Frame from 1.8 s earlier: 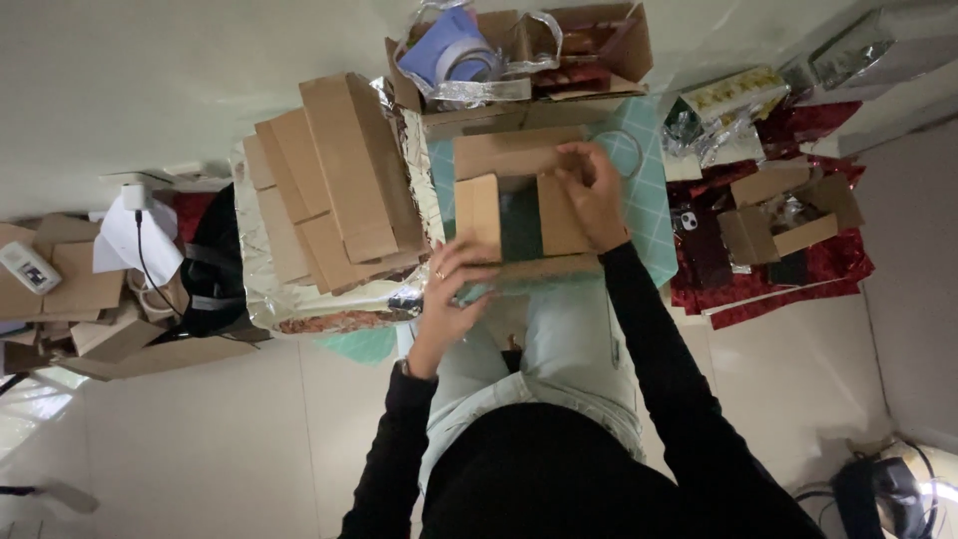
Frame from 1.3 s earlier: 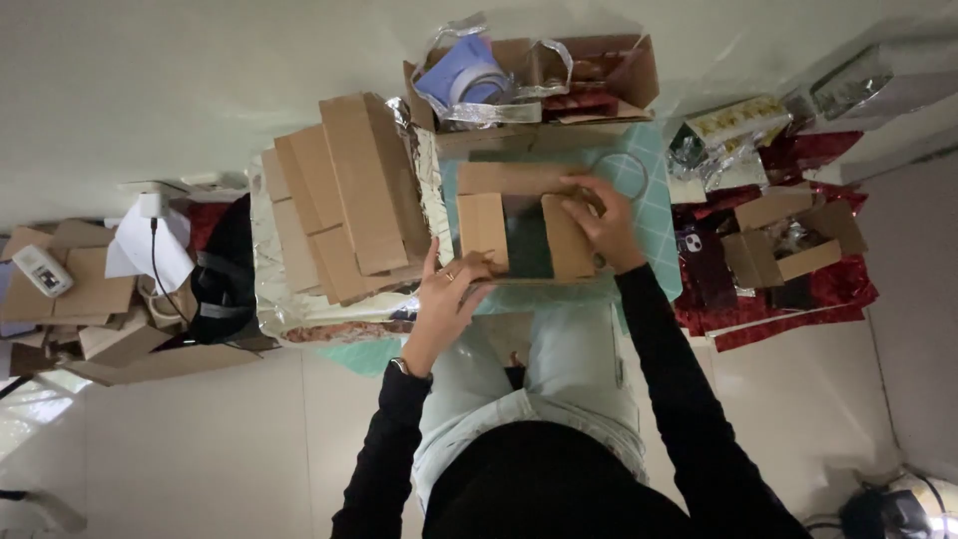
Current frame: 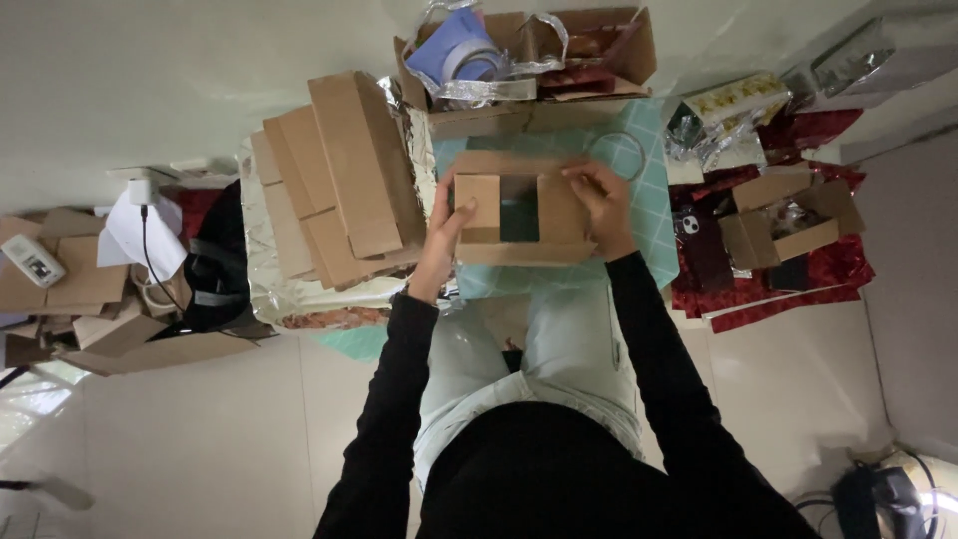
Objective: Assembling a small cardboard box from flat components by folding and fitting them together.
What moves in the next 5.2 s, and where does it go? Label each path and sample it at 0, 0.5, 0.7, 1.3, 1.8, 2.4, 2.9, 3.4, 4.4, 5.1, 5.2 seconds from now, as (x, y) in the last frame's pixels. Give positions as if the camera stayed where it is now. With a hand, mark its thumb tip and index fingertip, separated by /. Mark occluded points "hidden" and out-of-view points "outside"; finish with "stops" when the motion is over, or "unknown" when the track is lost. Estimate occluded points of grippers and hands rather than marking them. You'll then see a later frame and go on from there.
small brown cardboard box: (521, 208) (521, 218) (522, 219) (517, 221) (514, 220) (513, 216) (511, 216) (519, 216) (521, 223) (511, 228) (511, 237)
left hand: (477, 202)/(456, 162) (474, 204)/(463, 166) (473, 206)/(463, 166) (473, 203)/(461, 164) (468, 199)/(461, 166) (489, 215)/(476, 167) (486, 214)/(480, 171) (484, 213)/(484, 168) (460, 220)/(470, 209) (463, 221)/(484, 205) (453, 225)/(474, 207)
right hand: (573, 177)/(567, 175) (581, 184)/(567, 178) (588, 196)/(561, 188) (592, 203)/(563, 184) (549, 219)/(565, 175) (545, 212)/(549, 189) (540, 208)/(542, 180) (483, 260)/(498, 185) (572, 242)/(602, 207) (553, 270)/(566, 202) (557, 272)/(574, 197)

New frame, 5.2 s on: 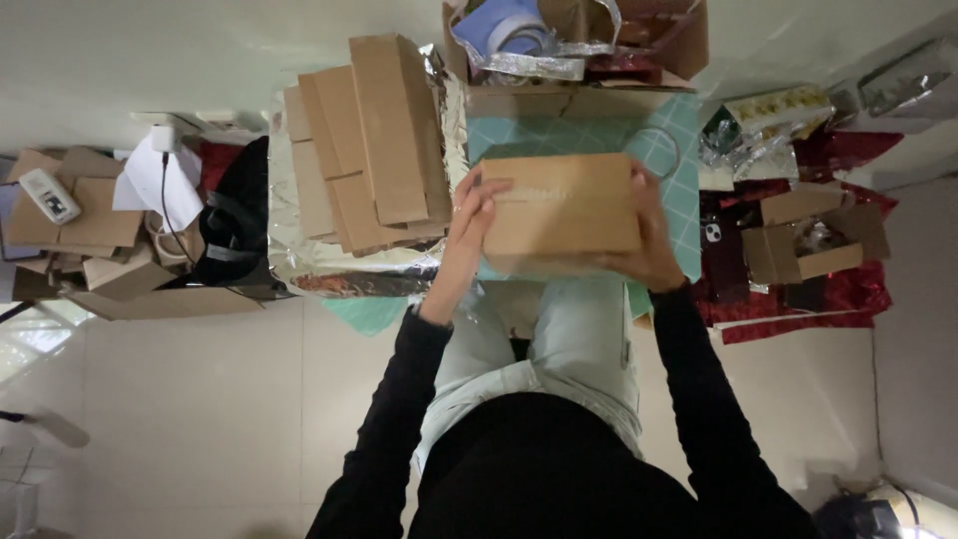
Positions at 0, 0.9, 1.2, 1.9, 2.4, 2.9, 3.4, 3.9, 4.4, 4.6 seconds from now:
small brown cardboard box: (558, 210) (343, 145) (121, 136) (185, 80) (190, 77) (231, 100) stops
slotted brown cardboard box blank: (343, 153) (343, 153) (343, 153) (343, 153) (343, 153) (343, 153) (343, 153) (368, 186) (369, 189) (361, 184)
long narrow folded cardboard box: (400, 130) (400, 130) (400, 130) (400, 130) (407, 108) (405, 101) (405, 101) (430, 126) (441, 136) (439, 131)
left hand: (485, 198)/(508, 182) (363, 216)/(341, 196) (329, 209)/(252, 174) (321, 158)/(259, 137) (309, 167)/(269, 129) (327, 210)/(293, 192) (303, 210)/(283, 159) (315, 169)/(282, 110) (311, 179)/(275, 150) (329, 184)/(298, 158)
right hand: (583, 259)/(612, 183) (486, 135)/(420, 139) (391, 139)/(331, 180) (385, 136)/(360, 179) (389, 179)/(418, 109) (381, 256)/(345, 195) (370, 234)/(354, 182) (377, 235)/(365, 212) (399, 237)/(383, 222) (408, 219)/(387, 206)

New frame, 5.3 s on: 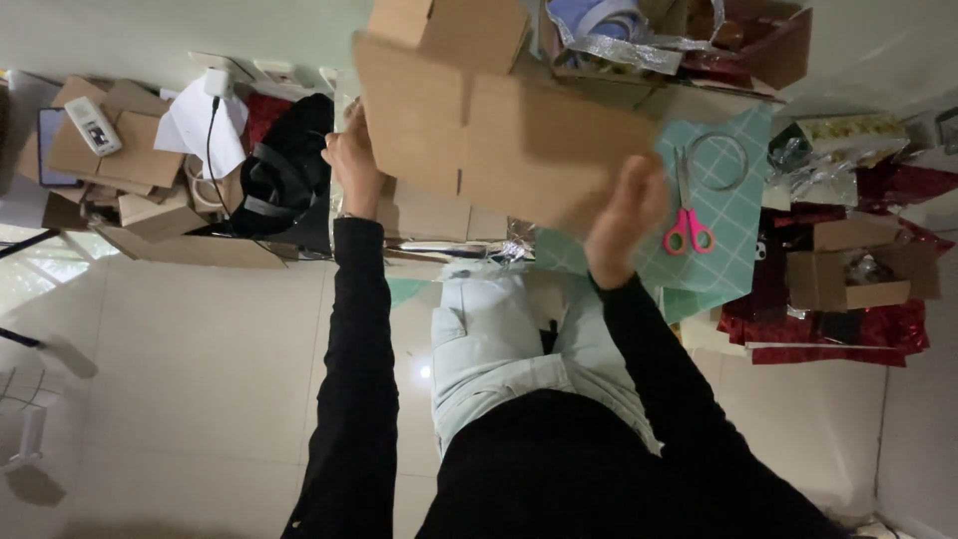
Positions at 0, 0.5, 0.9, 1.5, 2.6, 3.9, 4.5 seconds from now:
small brown cardboard box: (449, 30) (441, 78) (405, 95) (407, 90) (417, 52) (423, 40) (441, 37)
slotted brown cardboard box blank: (506, 138) (691, 194) (661, 230) (649, 209) stops
long narrow folded cardboard box: (534, 120) (534, 126) (534, 126) (534, 126) (510, 98) (512, 94) (519, 94)
left hand: (373, 137)/(364, 116) (433, 85)/(400, 44) (358, 142)/(358, 80) (397, 209)/(337, 164) (429, 157)/(336, 93) (442, 130)/(360, 71) (458, 224)/(460, 209)
right hand: (642, 174)/(632, 164) (751, 272)/(745, 244) (719, 306)/(719, 290) (578, 226)/(627, 183) (477, 180)/(535, 135) (501, 195)/(514, 107) (635, 231)/(663, 195)

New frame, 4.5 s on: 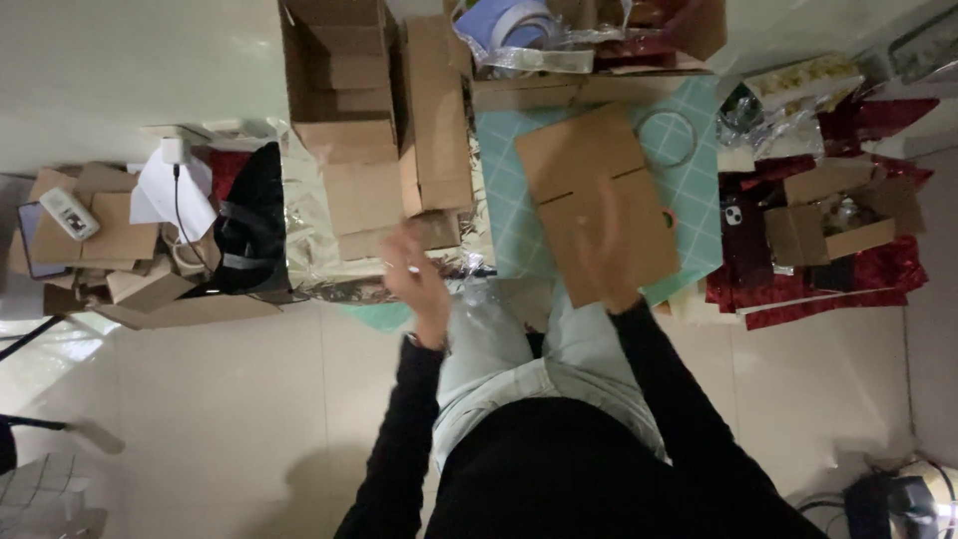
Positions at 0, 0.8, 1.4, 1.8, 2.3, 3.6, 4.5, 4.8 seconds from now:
slotted brown cardboard box blank: (596, 204) (590, 212) (561, 208) (539, 214) (552, 205) (530, 231) (547, 223) (562, 218)
left hand: (408, 251)/(409, 236) (546, 255)/(543, 239) (569, 259)/(571, 226) (507, 265)/(516, 243) (521, 256)/(527, 241) (509, 259)/(492, 241) (532, 257)/(522, 234) (534, 250)/(543, 221)
right hand: (581, 227)/(602, 186) (647, 229)/(666, 221) (610, 238)/(612, 221) (614, 235)/(609, 238) (619, 240)/(617, 235) (638, 191)/(642, 189) (667, 211)/(668, 205) (865, 223)/(862, 222)

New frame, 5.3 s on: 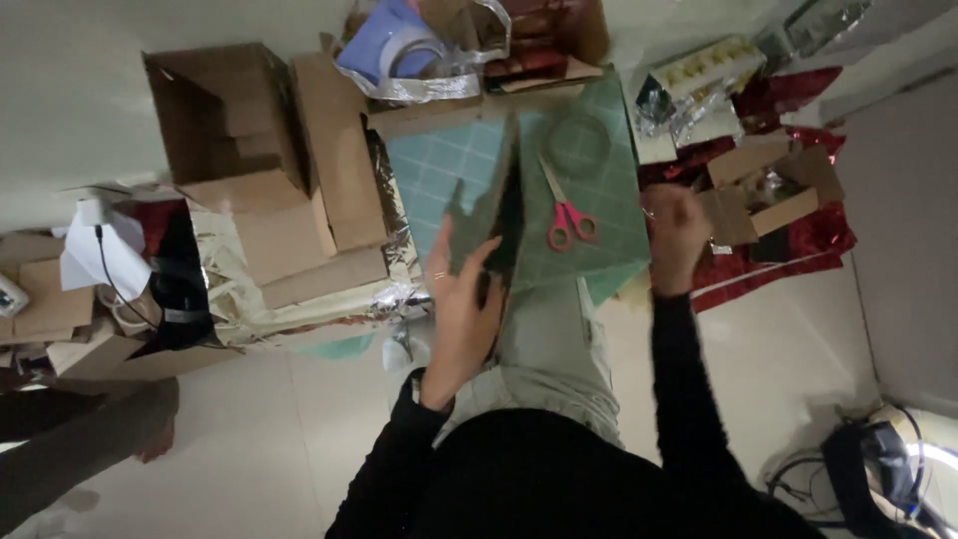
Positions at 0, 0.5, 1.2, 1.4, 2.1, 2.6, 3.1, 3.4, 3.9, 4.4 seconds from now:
slotted brown cardboard box blank: (506, 217) (515, 236) (505, 224) (522, 222) (507, 218) (508, 221) (481, 214) (485, 218) (469, 234) (475, 249)
left hand: (490, 276)/(495, 235) (479, 289)/(476, 228) (496, 301)/(454, 222) (481, 270)/(415, 205) (526, 331)/(504, 277) (479, 323)/(442, 224) (449, 249)/(393, 188) (447, 254)/(399, 196) (442, 211)/(387, 169) (444, 206)/(402, 171)
right hand: (665, 196)/(657, 195) (552, 245)/(561, 196) (547, 187)/(563, 151) (557, 194)/(556, 174) (545, 211)/(543, 194) (569, 236)/(564, 240) (567, 247)/(573, 235) (535, 203)/(575, 145) (530, 302)/(517, 250) (527, 323)/(497, 264)

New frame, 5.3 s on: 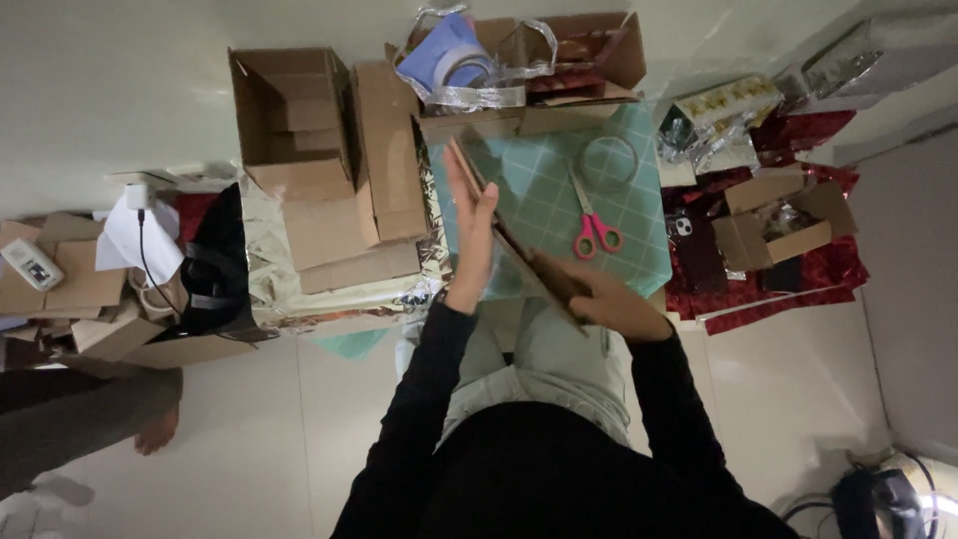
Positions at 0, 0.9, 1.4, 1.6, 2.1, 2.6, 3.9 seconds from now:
slotted brown cardboard box blank: (516, 240) (527, 215) (510, 230) (500, 245) (524, 215) (530, 213) (516, 212)
left hand: (490, 184)/(443, 150) (465, 217)/(437, 179) (445, 192)/(408, 171) (444, 181)/(407, 163) (456, 204)/(433, 160) (516, 242)/(521, 207) (472, 252)/(442, 207)
right hand: (567, 303)/(541, 257) (586, 202)/(596, 165) (572, 270)/(562, 234) (566, 296)/(555, 270) (593, 210)/(604, 184) (622, 193)/(620, 175) (553, 203)/(536, 188)

